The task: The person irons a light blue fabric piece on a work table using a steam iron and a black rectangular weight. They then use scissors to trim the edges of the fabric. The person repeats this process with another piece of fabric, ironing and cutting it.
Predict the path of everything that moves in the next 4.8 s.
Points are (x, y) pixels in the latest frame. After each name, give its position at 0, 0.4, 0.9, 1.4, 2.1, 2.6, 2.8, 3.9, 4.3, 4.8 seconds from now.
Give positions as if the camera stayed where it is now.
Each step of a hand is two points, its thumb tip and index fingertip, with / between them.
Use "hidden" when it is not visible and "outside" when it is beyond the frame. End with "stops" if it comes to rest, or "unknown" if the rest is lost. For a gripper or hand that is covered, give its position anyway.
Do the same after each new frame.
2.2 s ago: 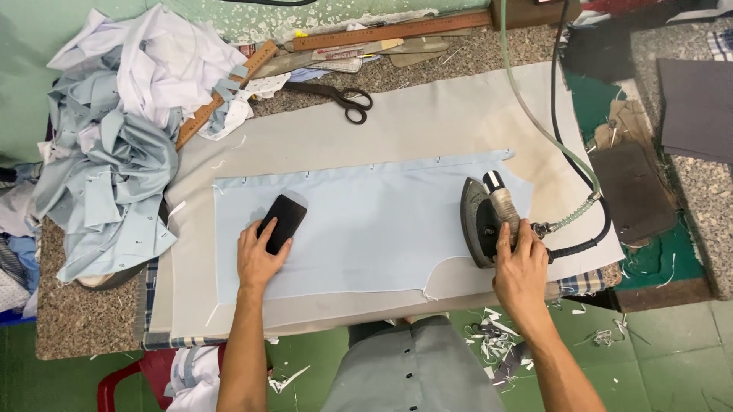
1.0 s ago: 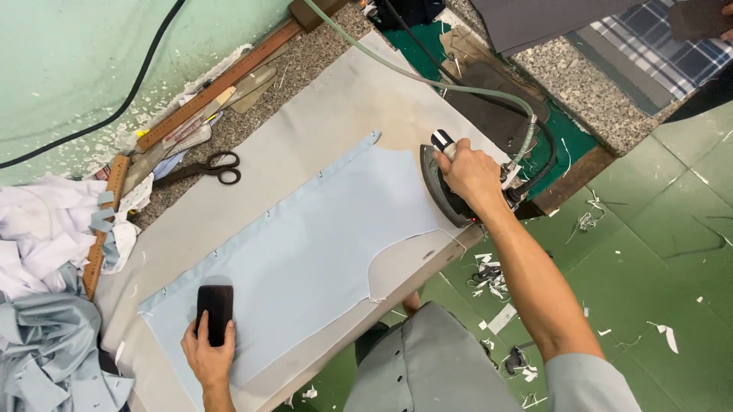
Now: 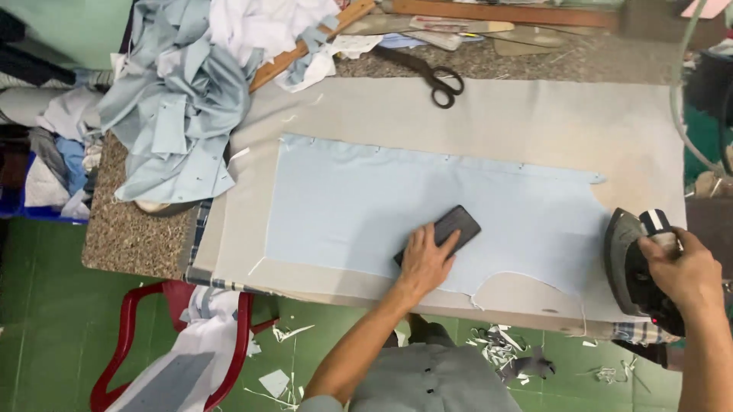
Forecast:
steam iron: (644, 263) (438, 214) (326, 253) (329, 261) (322, 258) (324, 255) (326, 256) (271, 247) (338, 259) (427, 274)
black rectangular weight: (439, 238) (279, 225) (243, 214) (226, 209) (226, 209) (226, 209) (226, 209) (211, 223) (275, 241) (284, 245)
left hand: (451, 256)/(455, 233) (295, 236)/(290, 214) (258, 224)/(255, 203) (261, 270)/(253, 257) (275, 278)/(266, 253) (269, 275)/(265, 252) (268, 275)/(263, 252) (218, 242)/(201, 219) (287, 255)/(271, 235) (468, 302)/(457, 308)
right hand: (641, 239)/(672, 234) (425, 204)/(448, 196) (299, 265)/(319, 248) (309, 275)/(323, 252) (307, 275)/(318, 251) (312, 278)/(318, 252) (313, 276)/(322, 255) (248, 267)/(262, 249) (318, 281)/(325, 258) (406, 296)/(408, 276)

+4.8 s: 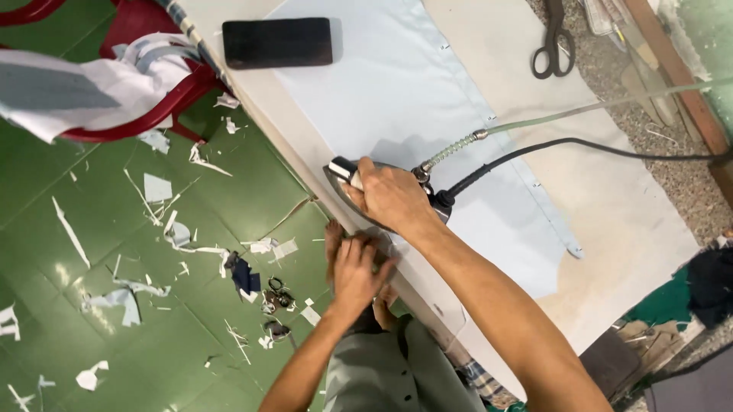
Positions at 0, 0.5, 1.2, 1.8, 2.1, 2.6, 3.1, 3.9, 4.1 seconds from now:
steam iron: (384, 192) (386, 205) (398, 229) (396, 240) (365, 194) (357, 188) (436, 231) (456, 247) (457, 249)
left hand: (389, 253)/(375, 249) (394, 267)/(387, 269) (448, 348)/(465, 347) (474, 355)/(484, 346) (470, 350)/(476, 330) (475, 305)/(470, 282) (482, 345)/(481, 304) (371, 331)/(372, 309) (321, 233)/(321, 209)
right hand: (347, 192)/(365, 180) (353, 198)/(370, 189) (361, 216)/(385, 211) (363, 227)/(389, 223) (332, 183)/(360, 187) (321, 181)/(343, 172) (399, 232)/(421, 219) (412, 249)/(434, 236) (415, 256)/(433, 237)

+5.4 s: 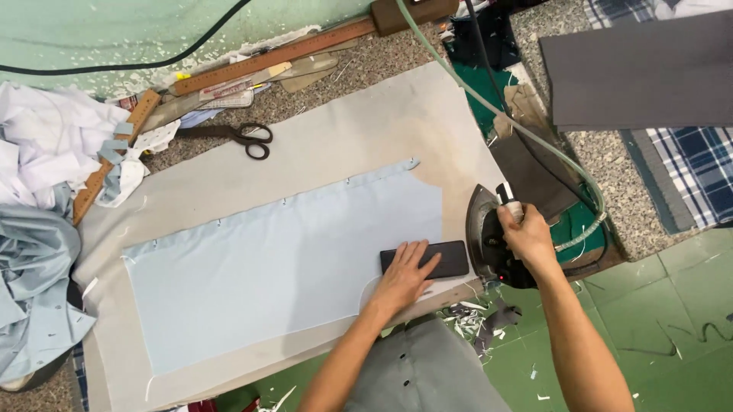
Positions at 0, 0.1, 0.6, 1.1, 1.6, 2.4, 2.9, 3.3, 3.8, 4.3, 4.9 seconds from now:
steam iron: (502, 235) (502, 236) (459, 220) (273, 259) (397, 221) (535, 220) (546, 178) (552, 175) stops
black rectangular weight: (425, 261) (414, 256) (188, 273) (179, 284) (258, 248) (447, 225) (359, 219) (255, 281) (239, 292) (131, 317) (123, 320)
large dark scissors: (235, 134) (235, 134) (235, 134) (235, 134) (235, 134) (235, 134) (235, 134) (235, 134) (226, 130) (224, 159) (237, 313)
left hand: (430, 282)/(439, 257) (418, 274)/(426, 251) (207, 280)/(185, 266) (195, 296)/(168, 281) (272, 264)/(267, 237) (460, 244)/(447, 219) (370, 238)/(368, 213) (269, 290)/(254, 271) (246, 303)/(231, 282) (140, 332)/(120, 314) (156, 393)/(135, 382)
right hand: (500, 211)/(516, 214) (500, 211)/(514, 213) (409, 215)/(432, 203) (216, 275)/(237, 254) (354, 214)/(375, 206) (525, 182)/(549, 188) (549, 189)/(571, 163) (438, 181)/(442, 157) (266, 141)/(249, 125) (256, 180)/(259, 154) (266, 331)/(276, 321)

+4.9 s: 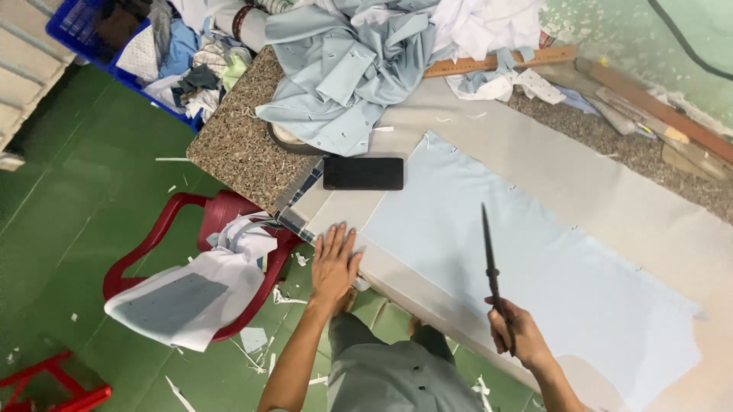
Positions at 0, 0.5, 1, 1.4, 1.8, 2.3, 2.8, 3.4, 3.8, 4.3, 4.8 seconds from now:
large dark scissors: (494, 278) (362, 322) (357, 300) (361, 304) outside outside (494, 406) outside outside outside outside
left hand: (360, 253)/(352, 229) (347, 258)/(347, 233) (348, 259)/(348, 235) (348, 257)/(348, 237) (367, 274)/(369, 245) (479, 318)/(502, 295) (504, 334)/(529, 316) (522, 350)/(547, 331) (621, 408)/(636, 394) (631, 406)/(640, 407) (629, 405)/(638, 406)
right hand: (490, 310)/(484, 304) (361, 342)/(356, 352) (351, 324)/(351, 342) (351, 329)/(358, 345) outside outside/(448, 406) (468, 408)/(448, 403) outside outside outside outside

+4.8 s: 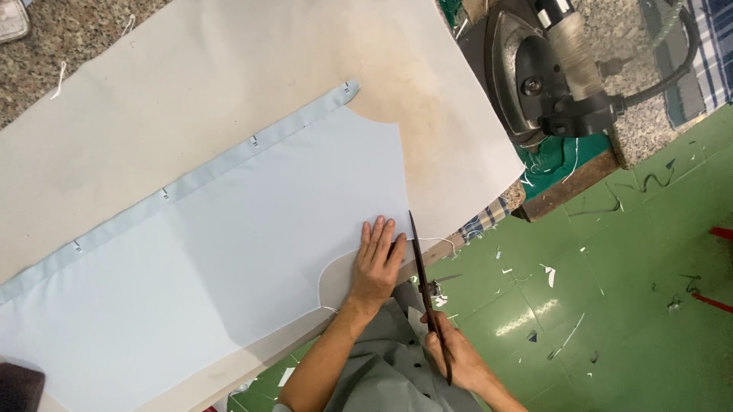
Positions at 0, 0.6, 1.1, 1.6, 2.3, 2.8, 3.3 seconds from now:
large dark scissors: (426, 293) (422, 274) (418, 257) (418, 249) (413, 224) (416, 213) (436, 172)
right hand: (428, 331)/(419, 326) (418, 311)/(410, 302) (416, 296)/(409, 292) (414, 288)/(404, 275) (407, 258)/(403, 270) (412, 248)/(407, 260) (409, 222)/(420, 207)

